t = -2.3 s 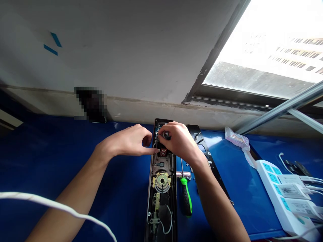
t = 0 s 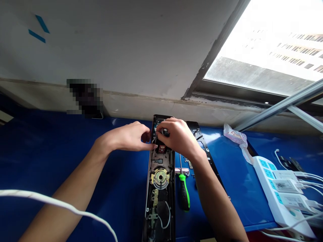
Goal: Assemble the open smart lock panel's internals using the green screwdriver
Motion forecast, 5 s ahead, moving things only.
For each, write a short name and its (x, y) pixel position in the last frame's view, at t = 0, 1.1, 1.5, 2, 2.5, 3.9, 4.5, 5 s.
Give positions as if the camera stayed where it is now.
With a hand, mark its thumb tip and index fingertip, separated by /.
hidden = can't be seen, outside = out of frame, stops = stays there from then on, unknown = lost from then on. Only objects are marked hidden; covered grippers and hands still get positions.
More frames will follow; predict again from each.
left hand: (156, 147)/(148, 145) (157, 147)/(148, 144) (157, 138)/(155, 111) (160, 137)/(162, 115) (131, 114)/(127, 114) (129, 108)/(127, 112) (157, 129)/(153, 130) (161, 145)/(161, 142)
right hand: (160, 132)/(156, 133) (160, 130)/(156, 131) (159, 130)/(156, 132) (159, 130)/(157, 131) (159, 131)/(156, 131) (158, 131)/(156, 132) (168, 136)/(164, 121) (177, 143)/(160, 127)

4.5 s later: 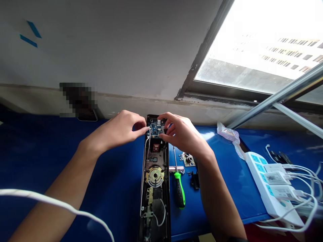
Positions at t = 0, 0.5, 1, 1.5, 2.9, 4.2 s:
left hand: (150, 128)/(147, 130) (154, 144)/(154, 141) (151, 146)/(152, 141) (150, 145)/(151, 144) (145, 155)/(154, 146) (146, 157)/(158, 146)
right hand: (161, 135)/(157, 121) (170, 141)/(153, 126) (158, 139)/(150, 118) (158, 139)/(148, 117) (164, 142)/(158, 142) (166, 150)/(156, 149)

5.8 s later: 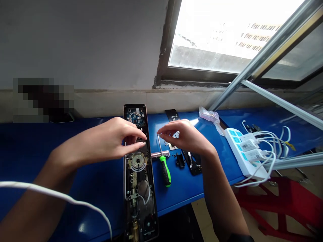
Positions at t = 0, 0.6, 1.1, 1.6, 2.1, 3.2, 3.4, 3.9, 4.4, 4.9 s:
green and black screwdriver: (164, 163) (164, 163) (164, 163) (164, 163) (164, 163) (174, 120) (176, 117) (170, 121) stops
small black plastic bracket: (180, 160) (183, 157) (148, 139) (134, 137) (135, 137) hidden hidden hidden hidden hidden
left hand: (145, 146)/(148, 143) (172, 162)/(172, 163) (132, 132)/(135, 132) (125, 132)/(119, 132) (127, 134)/(120, 135) (147, 157)/(155, 161) (146, 153)/(152, 160) (150, 151)/(151, 158) stops
right hand: (162, 136)/(157, 137) (181, 159)/(186, 157) (149, 143)/(155, 144) (136, 140)/(140, 143) (134, 141)/(144, 143) (174, 119)/(174, 115) (175, 116)/(175, 111) (169, 121)/(169, 118) (171, 119)/(170, 116) (171, 119)/(170, 114)

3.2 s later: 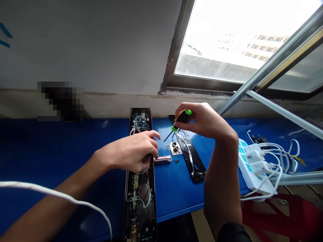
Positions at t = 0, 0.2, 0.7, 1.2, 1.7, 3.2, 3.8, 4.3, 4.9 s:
green and black screwdriver: (178, 125) (179, 122) (174, 126) (174, 125) (174, 124) (174, 111) (173, 109) (171, 107) (150, 95)
small black screw: hidden hidden hidden hidden (163, 142) (147, 134) (149, 133) (146, 132) (133, 124)
left hand: (150, 159)/(157, 164) (148, 156)/(154, 163) (152, 153)/(153, 161) (152, 152)/(153, 160) (152, 153)/(154, 161) (146, 139)/(151, 139) (146, 142)/(154, 139) (146, 140)/(152, 136) (139, 134)/(144, 130)
right hand: (178, 124)/(178, 121) (179, 121)/(179, 117) (173, 126)/(173, 122) (174, 124)/(174, 121) (175, 124)/(174, 120) (179, 102)/(180, 88) (172, 97)/(180, 90) (167, 90)/(179, 88) (148, 103)/(162, 57)

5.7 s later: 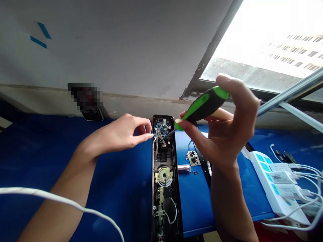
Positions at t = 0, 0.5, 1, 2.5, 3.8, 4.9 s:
green and black screwdriver: (187, 120) (174, 118) (169, 119) (172, 128) (170, 127) (166, 128)
left hand: (156, 137)/(150, 137) (155, 148)/(145, 144) (158, 151)/(147, 147) unknown
right hand: (180, 127)/(220, 82) (169, 127)/(190, 90) (165, 131)/(178, 95) (184, 127)/(183, 104) (177, 128)/(181, 102) (181, 128)/(173, 105)

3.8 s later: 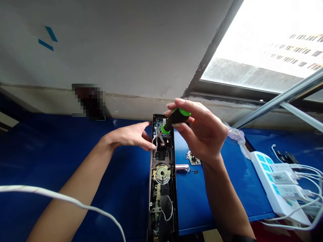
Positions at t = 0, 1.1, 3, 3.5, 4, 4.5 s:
green and black screwdriver: (170, 124) (166, 125) (169, 125) (167, 129) (175, 126) (208, 129)
right hand: (177, 126)/(180, 101) (180, 126)/(172, 103) (166, 132)/(176, 108) (164, 139)/(165, 116) (171, 133)/(179, 110) (201, 133)/(206, 115)

